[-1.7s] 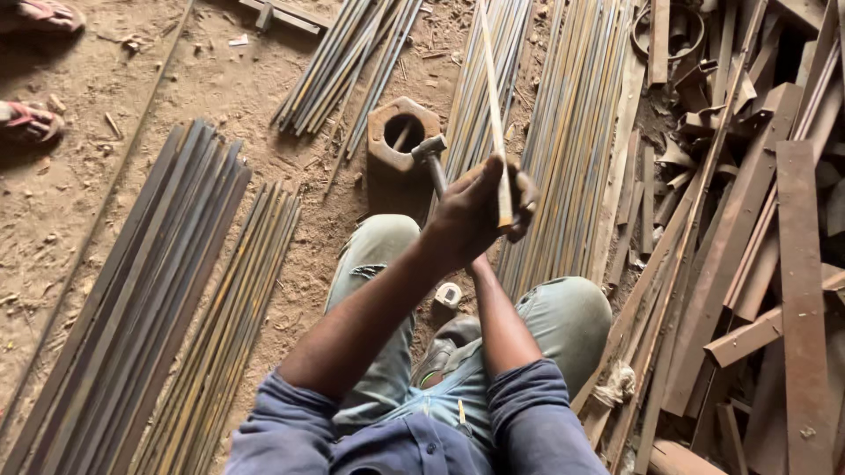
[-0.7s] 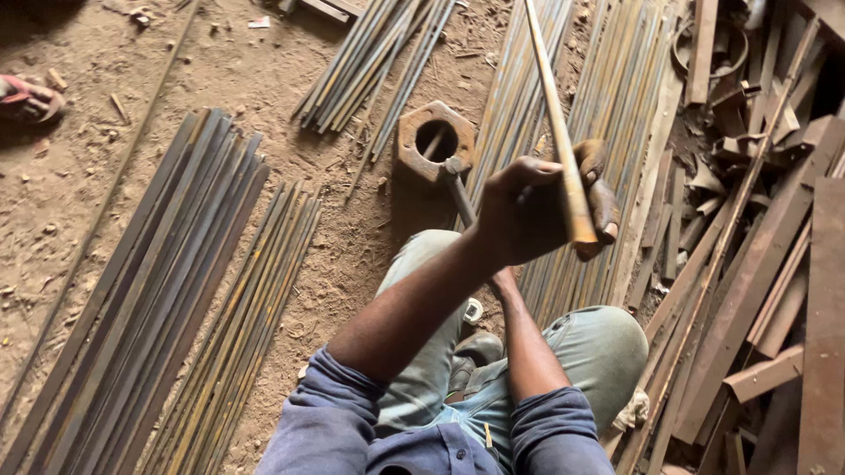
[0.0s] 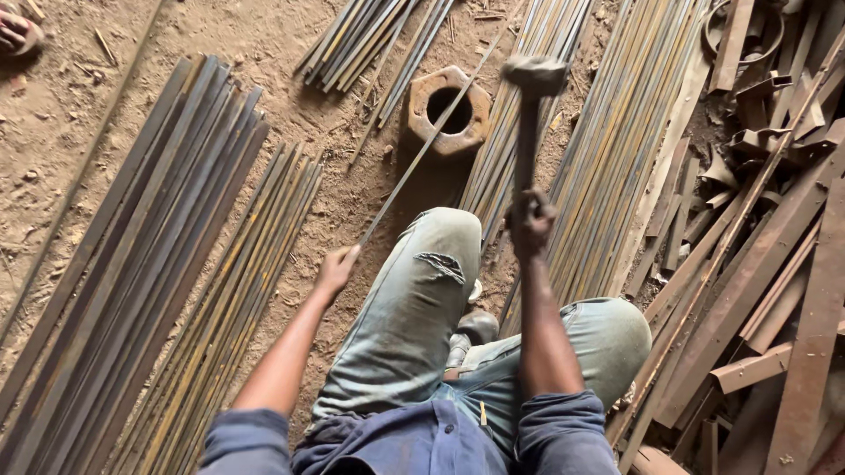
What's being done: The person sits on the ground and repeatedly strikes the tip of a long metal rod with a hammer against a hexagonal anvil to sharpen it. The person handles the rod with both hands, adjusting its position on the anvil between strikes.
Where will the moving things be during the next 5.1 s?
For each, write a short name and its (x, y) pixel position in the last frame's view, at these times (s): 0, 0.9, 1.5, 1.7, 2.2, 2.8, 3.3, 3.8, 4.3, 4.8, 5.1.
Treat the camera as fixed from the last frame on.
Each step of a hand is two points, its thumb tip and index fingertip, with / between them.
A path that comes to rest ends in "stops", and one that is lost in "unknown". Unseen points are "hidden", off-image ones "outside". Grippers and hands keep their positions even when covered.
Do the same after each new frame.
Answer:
long square metal rod: (436, 132) (439, 160) (614, 178) (629, 180) (626, 184) (425, 143) (436, 131) (421, 157) (416, 156) (423, 155) (366, 167)
hammer: (527, 139) (493, 176) (487, 137) (487, 138) (483, 146) (500, 169) (507, 113) (545, 79) (495, 165) (487, 185) (487, 185)
left hand: (358, 249)/(355, 267) (406, 219)/(411, 238) (598, 118)/(629, 141) (608, 119)/(626, 153) (604, 131)/(641, 145) (399, 200)/(399, 215) (380, 229)/(383, 241) (362, 257)/(364, 272) (337, 292)/(332, 289) (376, 267)/(363, 261) (376, 216)/(366, 237)
right hand: (526, 189)/(514, 200) (499, 216)/(501, 219) (501, 222)/(497, 230) (499, 222)/(495, 224) (497, 229)/(500, 225) (511, 211)/(496, 234) (510, 167)/(503, 172) (535, 153)/(525, 158) (492, 204)/(499, 209) (488, 228)/(495, 236) (490, 229)/(496, 237)

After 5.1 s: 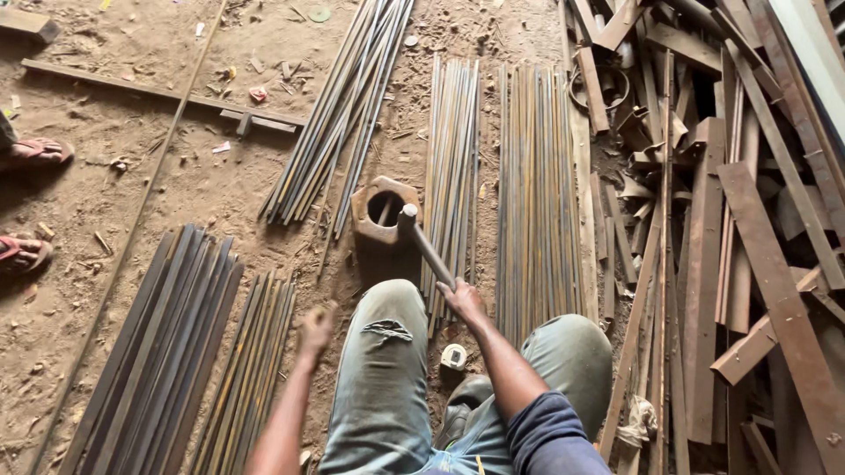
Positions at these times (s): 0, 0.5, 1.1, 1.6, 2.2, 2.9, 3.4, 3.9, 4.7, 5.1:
long square metal rod: (307, 264) (104, 347) (257, 219) (400, 259) (452, 221) (354, 252) (348, 240) (343, 254) (426, 221) (481, 201)
hammer: (426, 248) (420, 248) (421, 251) (424, 242) (404, 208) (426, 228) (427, 165) (397, 202) (414, 212) (420, 223)
left hand: (332, 303)/(329, 326) (50, 240)/(62, 245) (251, 233)/(257, 228) (389, 261)/(404, 238) (420, 185)/(446, 192) (351, 268)/(354, 284) (304, 388)/(306, 389) (286, 433)/(285, 433) (411, 237)/(435, 207) (459, 188)/(484, 183)
right hand: (441, 284)/(452, 290) (432, 282)/(443, 287) (432, 282)/(443, 287) (430, 272)/(442, 275) (443, 266)/(444, 263) (435, 260)/(438, 274) (443, 217)/(440, 228) (414, 249)/(419, 232) (450, 273)/(453, 263) (449, 282)/(453, 270)

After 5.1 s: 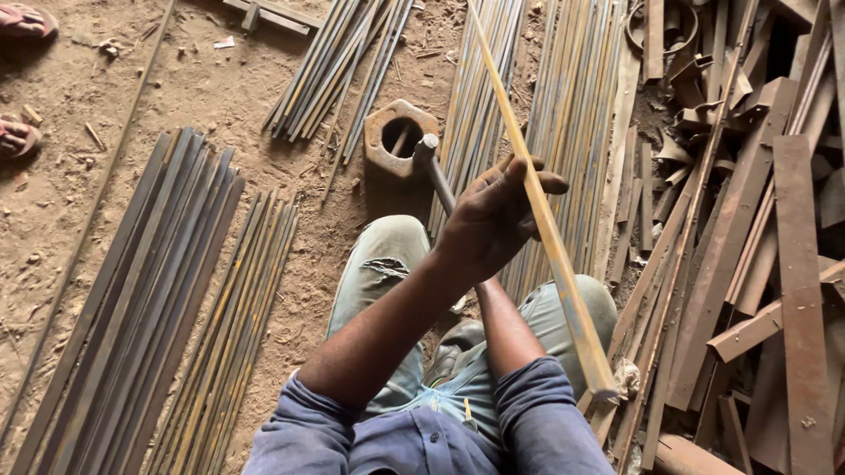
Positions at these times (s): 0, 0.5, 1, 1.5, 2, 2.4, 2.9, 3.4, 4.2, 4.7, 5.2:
long square metal rod: (532, 182) (556, 149) (398, 199) (393, 156) (393, 160) (404, 159) (393, 179) (371, 216) (303, 170) (375, 191) (332, 225)
hammer: (438, 179) (446, 172) (444, 199) (441, 198) (444, 231) (494, 140) (451, 138) (456, 185) (449, 202) (452, 219) (458, 193)
left hand: (509, 163)/(538, 160) (530, 111)/(567, 132) (362, 227)/(373, 258) (340, 275)/(329, 292) (389, 218)/(374, 205) (366, 242)/(364, 235) (339, 285)/(335, 278) (324, 330)/(318, 318) (345, 154)/(332, 160) (422, 145)/(403, 130) (303, 281)/(304, 283)
right hand: (462, 245)/(467, 234) (458, 251)/(467, 237) (456, 251)/(467, 230) (462, 233)/(460, 240) (456, 266)/(463, 267) (489, 205)/(483, 207) (469, 190)/(467, 205) (459, 224)/(465, 231) (462, 253)/(475, 241) (463, 263)/(469, 248) (456, 249)/(464, 242)

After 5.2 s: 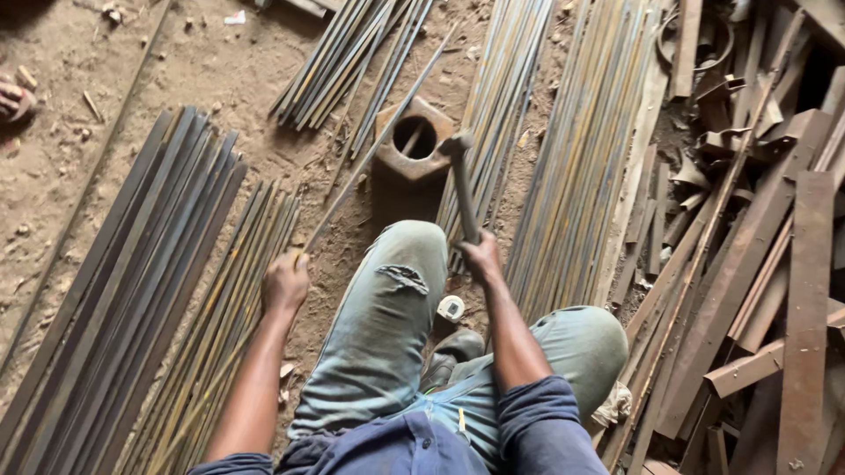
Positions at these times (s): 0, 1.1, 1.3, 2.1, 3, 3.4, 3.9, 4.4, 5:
long square metal rod: (337, 205) (334, 247) (333, 244) (380, 185) (541, 192) (552, 194) (545, 194) (375, 190) (377, 197)
hammer: (463, 189) (519, 46) (463, 101) (471, 190) (461, 158) (458, 163) (459, 162) (472, 173) (455, 128)
left hand: (302, 257)/(303, 258) (251, 369)/(249, 367) (254, 366)/(249, 364) (352, 243)/(350, 257) (527, 178)/(565, 168) (518, 132)/(552, 152) (514, 126)/(545, 180) (340, 257)/(346, 270) (327, 300)/(336, 312)
right hand: (455, 244)/(463, 237) (499, 105)/(486, 114) (462, 155)/(452, 159) (471, 224)/(480, 238) (469, 233)/(480, 228) (465, 233)/(481, 221) (468, 234)/(479, 226) (479, 212)/(475, 235) (458, 167)/(452, 177)

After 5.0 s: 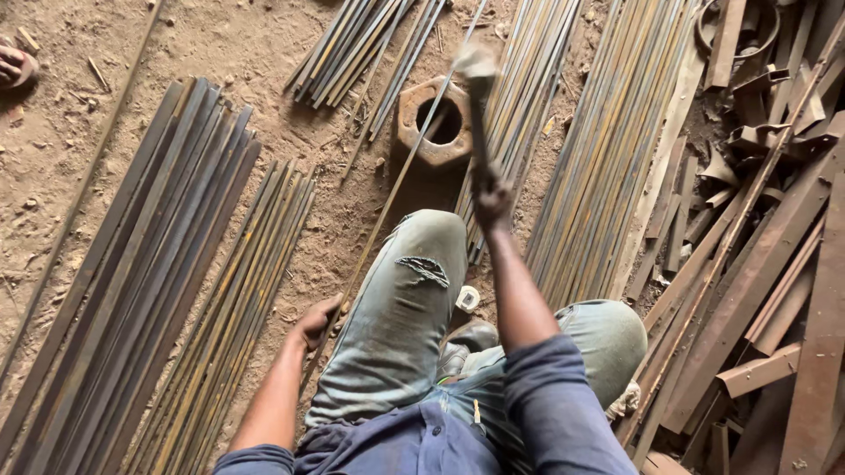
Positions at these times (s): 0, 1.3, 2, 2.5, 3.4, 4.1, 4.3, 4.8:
long square metal rod: (393, 191) (570, 169) (606, 175) (409, 173) (392, 162) (506, 183) (594, 192) (624, 194)
hammer: (479, 125) (473, 158) (469, 158) (481, 183) (468, 139) (469, 141) (475, 161) (475, 169)
left hand: (341, 294)/(350, 306) (558, 181)/(597, 172) (587, 130)/(623, 152) (399, 207)/(393, 226) (313, 311)/(304, 316) (493, 178)/(527, 158) (579, 197)/(623, 170) (595, 158)/(623, 192)
right hand: (481, 166)/(473, 175) (487, 224)/(503, 208) (485, 222)/(491, 222) (486, 214)/(481, 236) (453, 183)/(468, 185) (481, 212)/(485, 223) (484, 213)/(489, 220) (488, 215)/(493, 219)

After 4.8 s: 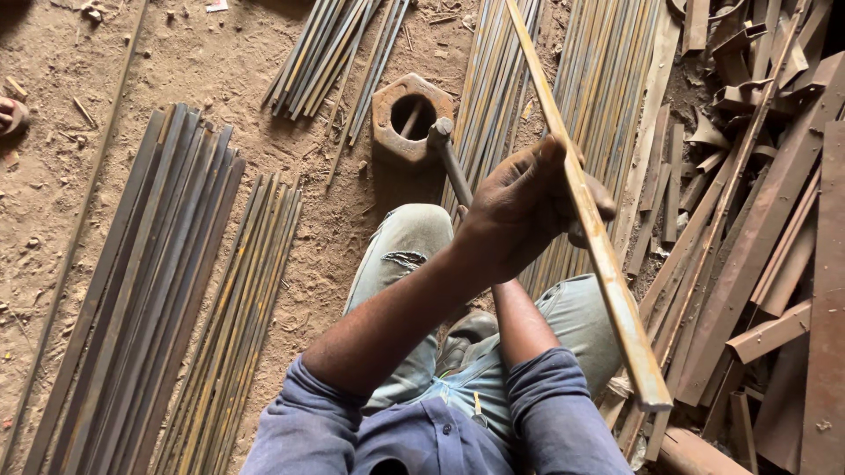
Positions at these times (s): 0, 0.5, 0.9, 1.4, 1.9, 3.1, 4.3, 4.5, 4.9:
long square metal rod: (576, 178) (544, 172) (370, 177) (374, 159) (373, 168) (589, 106) (374, 151) (376, 151) (391, 130)
hammer: (453, 168) (450, 162) (455, 157) (454, 93) (455, 169) (456, 164) (468, 112) (441, 94) (460, 173)
left hand: (541, 145)/(575, 176) (519, 148)/(551, 178) (333, 282)/(336, 297) (330, 256)/(327, 269) (344, 246)/(348, 261) (580, 139)/(606, 141) (312, 292)/(317, 287) (313, 302)/(317, 296) (334, 267)/(335, 259)
right hand: (470, 212)/(478, 215) (470, 213)/(477, 212) (469, 196)/(471, 223) (456, 147)/(448, 154) (466, 207)/(473, 221) (469, 217)/(475, 222) (475, 173)/(471, 183) (453, 150)/(452, 151) (465, 203)/(476, 206)

